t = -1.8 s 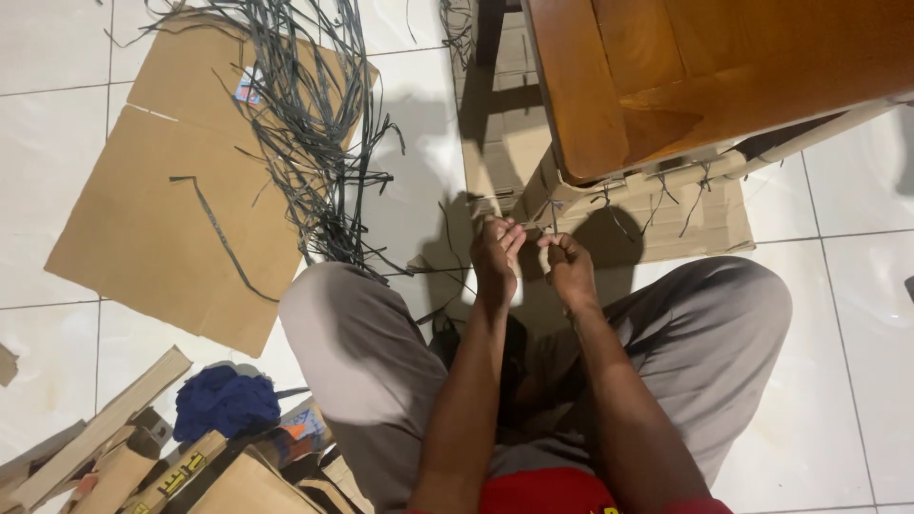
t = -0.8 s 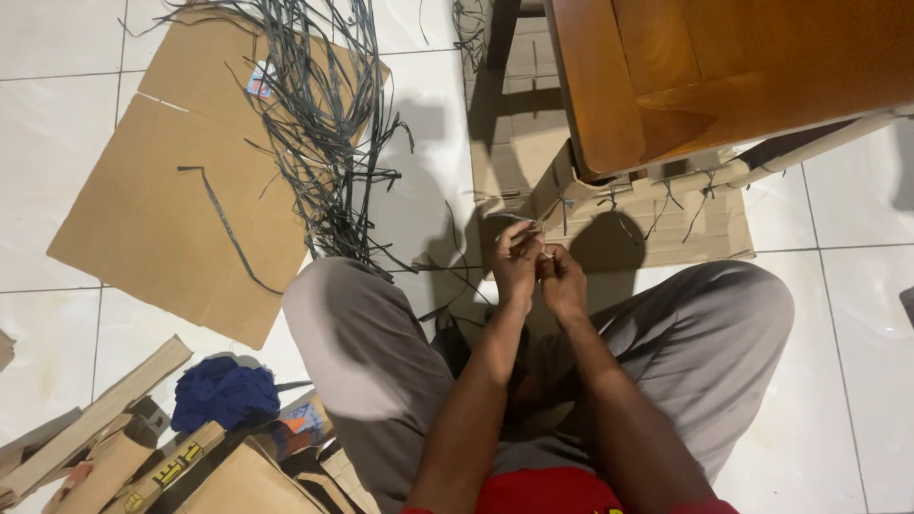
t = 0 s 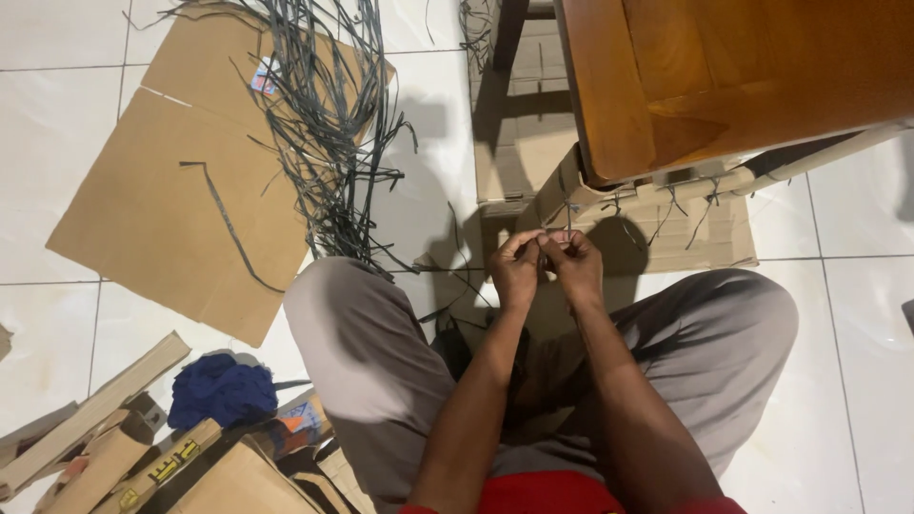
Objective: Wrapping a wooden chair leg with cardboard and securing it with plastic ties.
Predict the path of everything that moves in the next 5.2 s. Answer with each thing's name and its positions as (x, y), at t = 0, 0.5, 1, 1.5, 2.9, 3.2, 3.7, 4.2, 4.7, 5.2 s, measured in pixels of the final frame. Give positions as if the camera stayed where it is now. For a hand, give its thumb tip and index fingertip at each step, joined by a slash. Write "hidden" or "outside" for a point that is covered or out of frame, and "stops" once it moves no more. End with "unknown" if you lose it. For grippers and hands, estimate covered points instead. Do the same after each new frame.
left hand: (540, 242)/(544, 232) (530, 246)/(537, 239) (532, 241)/(535, 240) (530, 231)/(533, 236) (535, 229)/(536, 233) (534, 231)/(530, 234) (534, 234)/(538, 226) (530, 231)/(536, 226) (530, 221)/(533, 217) (526, 218)/(531, 216)
right hand: (540, 237)/(548, 241) (543, 243)/(542, 237) (539, 245)/(540, 244) (544, 237)/(543, 237) (542, 236)/(541, 234) (538, 237)/(540, 238) (542, 235)/(540, 235) (539, 237)/(542, 240) (557, 254)/(549, 259) (546, 264)/(539, 258)

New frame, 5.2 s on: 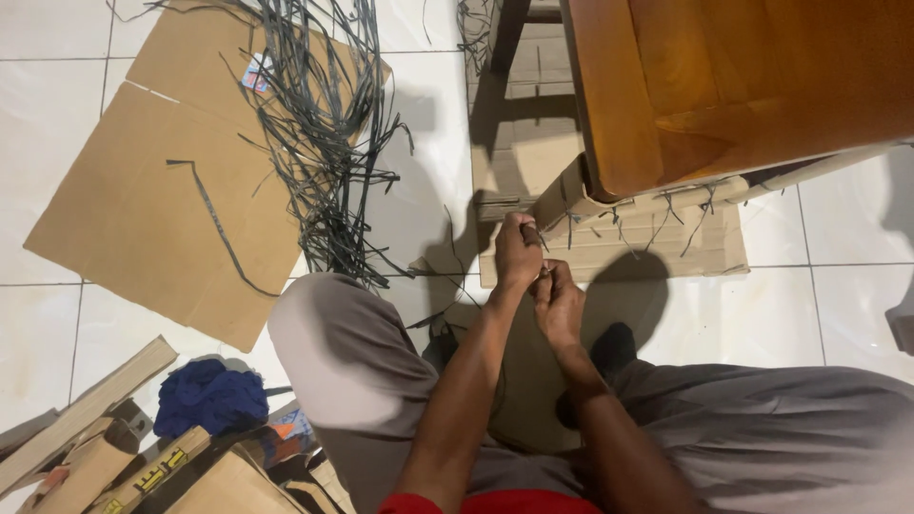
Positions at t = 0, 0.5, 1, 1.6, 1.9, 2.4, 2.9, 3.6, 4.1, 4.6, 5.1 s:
black plastic tie: hidden hidden (357, 244) (371, 226) (467, 234) (543, 276) (600, 267) (554, 263) (527, 244) (527, 262) (530, 267)
left hand: (527, 227)/(531, 225) (503, 226)/(504, 224) (387, 238)/(370, 231) (388, 226)/(380, 225) (451, 246)/(482, 251) (542, 301)/(542, 295) (522, 219)/(524, 215) (543, 205)/(542, 223) (511, 235)/(508, 238) (534, 269)/(528, 270) (530, 279)/(524, 276)
right hand: (546, 275)/(538, 268) (511, 316)/(513, 301) (489, 323)/(493, 313) (497, 320)/(497, 314) (529, 274)/(520, 273) (567, 275)/(560, 276) (629, 259)/(619, 260) (573, 242)/(567, 252) (566, 250)/(561, 249) (533, 285)/(534, 282) (542, 285)/(548, 280)

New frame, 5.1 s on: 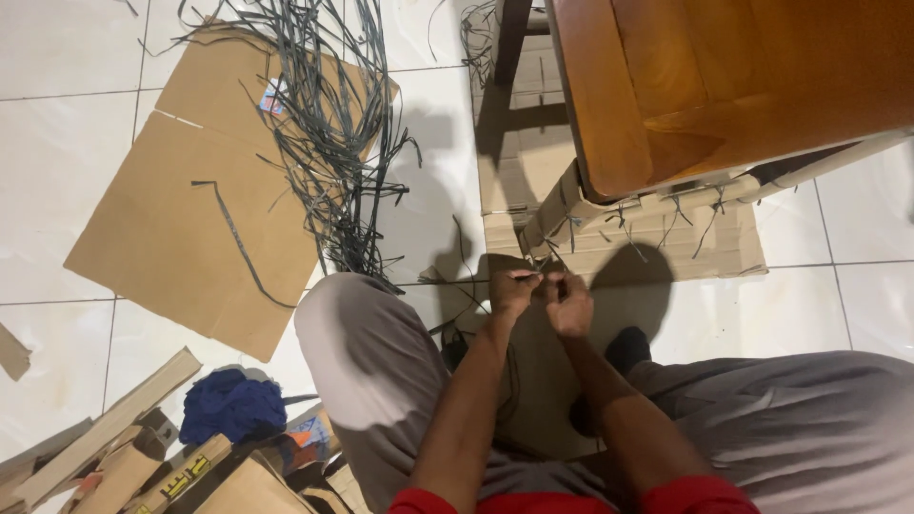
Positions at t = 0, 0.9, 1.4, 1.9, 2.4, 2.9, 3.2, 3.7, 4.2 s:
black plastic tie: (538, 266) (528, 256) (527, 251) (533, 251) (535, 257) (527, 255) (530, 254) (529, 259) (524, 267)
left hand: (539, 278)/(532, 275) (522, 264)/(531, 258) (513, 248)/(519, 251) (531, 246)/(525, 251) (533, 268)/(535, 265) (511, 247)/(515, 254) (510, 240)/(517, 246) (506, 238)/(512, 243) (517, 255)/(520, 258)
right hand: (551, 283)/(556, 278) (540, 295)/(537, 264) (541, 266)/(536, 262) (538, 263)/(538, 264) (541, 268)/(544, 270) (543, 270)/(547, 266) (543, 298)/(546, 274) (545, 301)/(543, 291) (537, 301)/(540, 300)

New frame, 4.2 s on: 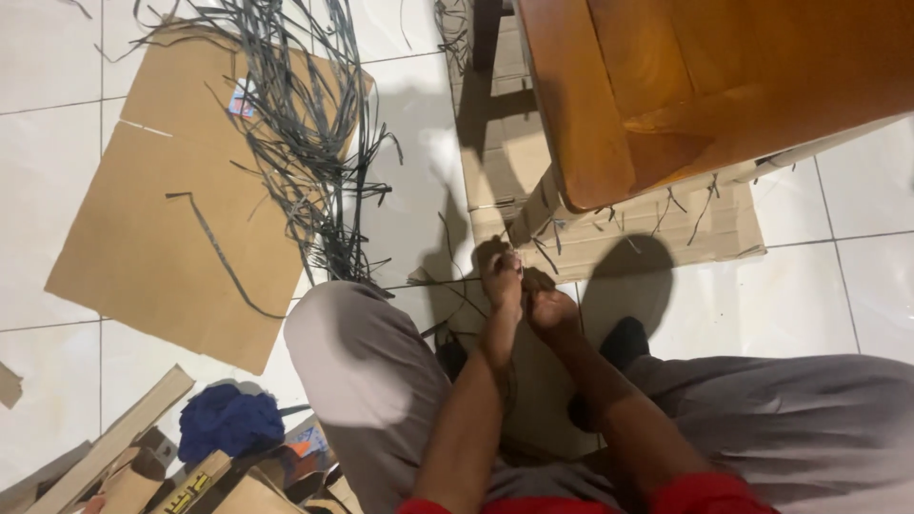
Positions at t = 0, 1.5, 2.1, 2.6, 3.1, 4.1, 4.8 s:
black plastic tie: (518, 263) (527, 252) (526, 243) stops
left hand: (510, 252)/(514, 254) (515, 271)/(524, 261) (504, 241)/(515, 239) (521, 243)/(522, 249) stops
right hand: (534, 296)/(537, 295) (532, 255)/(530, 256) stops

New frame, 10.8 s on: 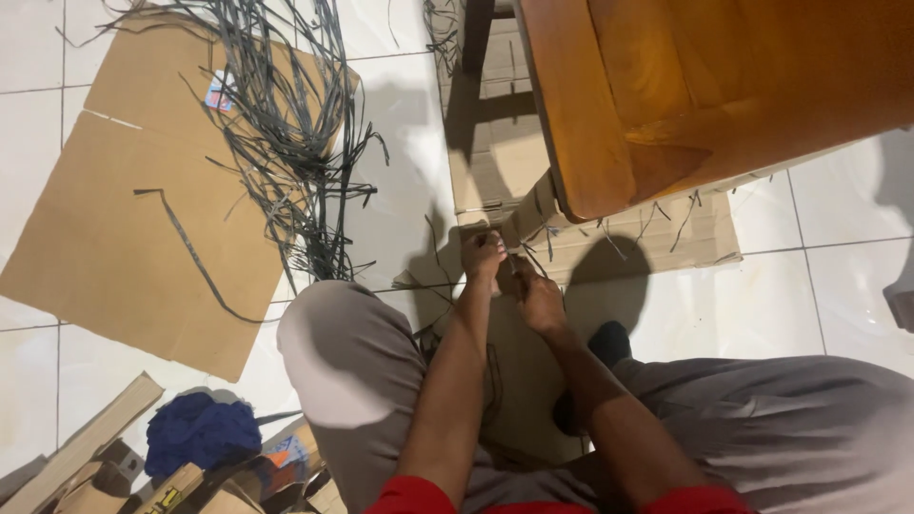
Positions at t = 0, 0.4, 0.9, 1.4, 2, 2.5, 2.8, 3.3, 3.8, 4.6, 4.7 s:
wooden chair: (683, 86) (683, 86) (683, 86) (683, 86) (749, 2) outside (744, 14) (742, 16) (765, 58) (712, 93) (715, 94)
left hand: (494, 232)/(499, 239) (495, 233)/(502, 239) (510, 164)/(504, 158) (504, 40)/(516, 47) (569, 4)/(567, 12) outside outside outside (615, 96)/(615, 96) (658, 216)/(618, 196) (670, 220)/(623, 188)
right hand: (522, 297)/(519, 271) (523, 311)/(519, 280) (605, 242)/(601, 240) (855, 148)/(850, 127) (769, 119)/(854, 122) (748, 130)/(833, 146) (743, 138)/(843, 150) (782, 151)/(869, 148) (869, 196)/outside outside outside

